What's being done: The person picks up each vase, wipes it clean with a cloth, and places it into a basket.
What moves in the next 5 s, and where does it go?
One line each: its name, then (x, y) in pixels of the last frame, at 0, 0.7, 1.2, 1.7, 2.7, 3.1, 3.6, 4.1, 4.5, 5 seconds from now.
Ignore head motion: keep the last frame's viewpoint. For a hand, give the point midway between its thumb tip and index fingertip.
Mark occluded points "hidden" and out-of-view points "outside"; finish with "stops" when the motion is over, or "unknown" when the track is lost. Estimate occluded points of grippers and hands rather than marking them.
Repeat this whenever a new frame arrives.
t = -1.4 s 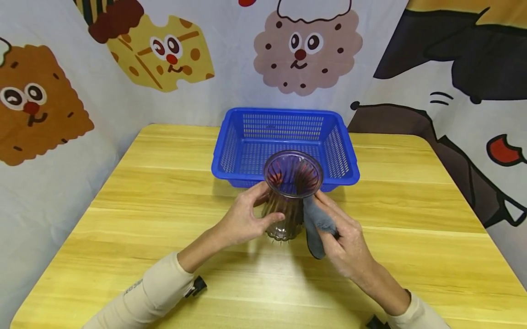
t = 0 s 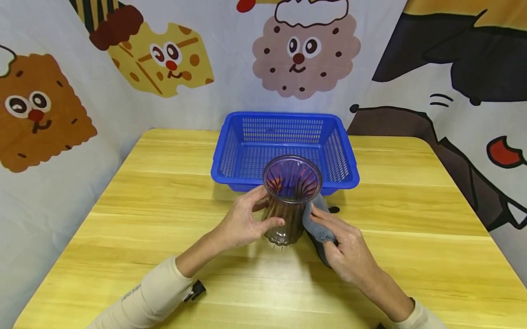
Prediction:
gray cloth with black trim: (318, 228) (320, 230) (323, 231) (328, 225) (317, 224) (314, 226) (312, 226) (314, 229) (315, 230) (319, 227)
right hand: (321, 226) (319, 230) (317, 231) (318, 235) (320, 209) (317, 215) (318, 222) (319, 227) (318, 228) (317, 234)

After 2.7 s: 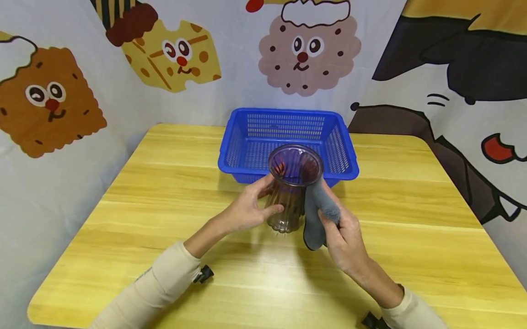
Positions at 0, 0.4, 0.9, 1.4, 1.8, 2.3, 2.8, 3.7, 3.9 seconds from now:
gray cloth with black trim: (319, 208) (316, 212) (315, 212) (315, 215) (316, 216) (320, 215) (327, 215) stops
right hand: (322, 195) (319, 201) (320, 208) (321, 213) (320, 215) (318, 221) (315, 227) (315, 227) (320, 219)

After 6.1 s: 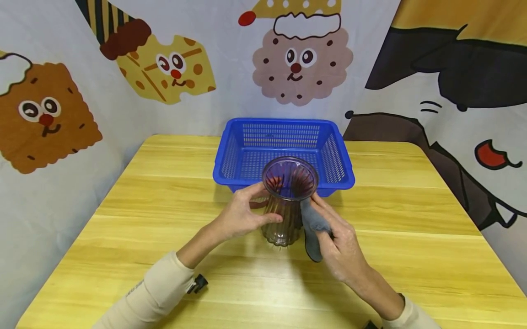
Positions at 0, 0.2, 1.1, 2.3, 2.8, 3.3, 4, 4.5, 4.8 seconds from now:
gray cloth with black trim: (314, 224) (314, 225) (313, 227) (315, 229) (322, 237) (321, 211) (314, 216) (314, 221) (314, 222)
right hand: (314, 212) (316, 216) (317, 224) (316, 228) (327, 215) (333, 199) (316, 209) (315, 209) (318, 213)

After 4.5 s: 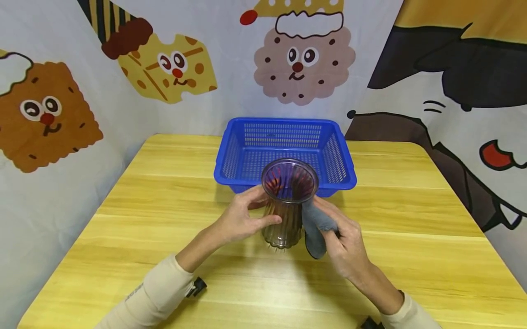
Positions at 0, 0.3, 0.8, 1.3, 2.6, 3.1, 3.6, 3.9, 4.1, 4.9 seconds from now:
gray cloth with black trim: (316, 222) (316, 223) (316, 226) (317, 226) (317, 225) (317, 227) (316, 229) (319, 225) (321, 223) (328, 212)
right hand: (317, 211) (320, 215) (322, 217) (321, 219) (320, 223) (317, 225) (314, 230) (313, 233) (316, 232) (342, 200)

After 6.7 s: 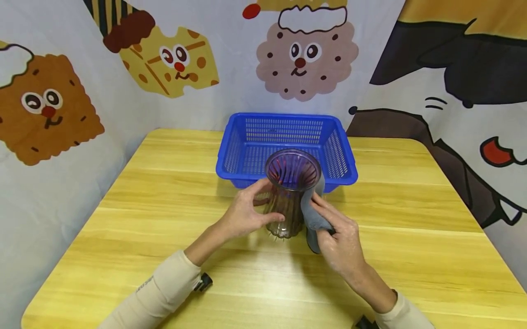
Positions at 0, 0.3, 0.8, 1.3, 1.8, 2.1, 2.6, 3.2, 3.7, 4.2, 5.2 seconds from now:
gray cloth with black trim: (314, 216) (315, 217) (316, 219) (317, 220) (317, 222) (318, 222) (323, 224) (325, 220) (316, 218) (314, 219) (314, 222)
right hand: (318, 213) (319, 216) (321, 218) (319, 218) (319, 221) (319, 221) (324, 218) (332, 202) (322, 211) (320, 216) (321, 219)

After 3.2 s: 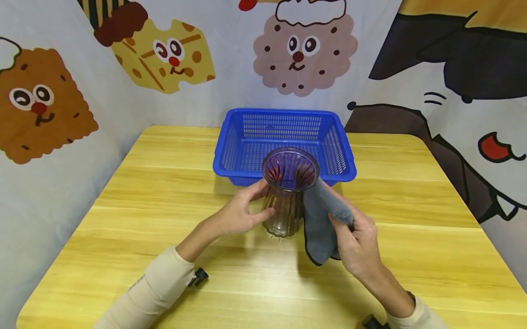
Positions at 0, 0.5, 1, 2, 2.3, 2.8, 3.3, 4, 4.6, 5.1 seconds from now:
gray cloth with black trim: (324, 218) (314, 217) (312, 218) (313, 221) (313, 221) (314, 222) (315, 222) (316, 224) (318, 222) (322, 218)
left hand: (278, 193) (278, 195) (279, 197) (280, 201) stops
right hand: (330, 200) (320, 210) (318, 214) (319, 218) (320, 218) (321, 218) (321, 220) (320, 224) (318, 227) (317, 229)

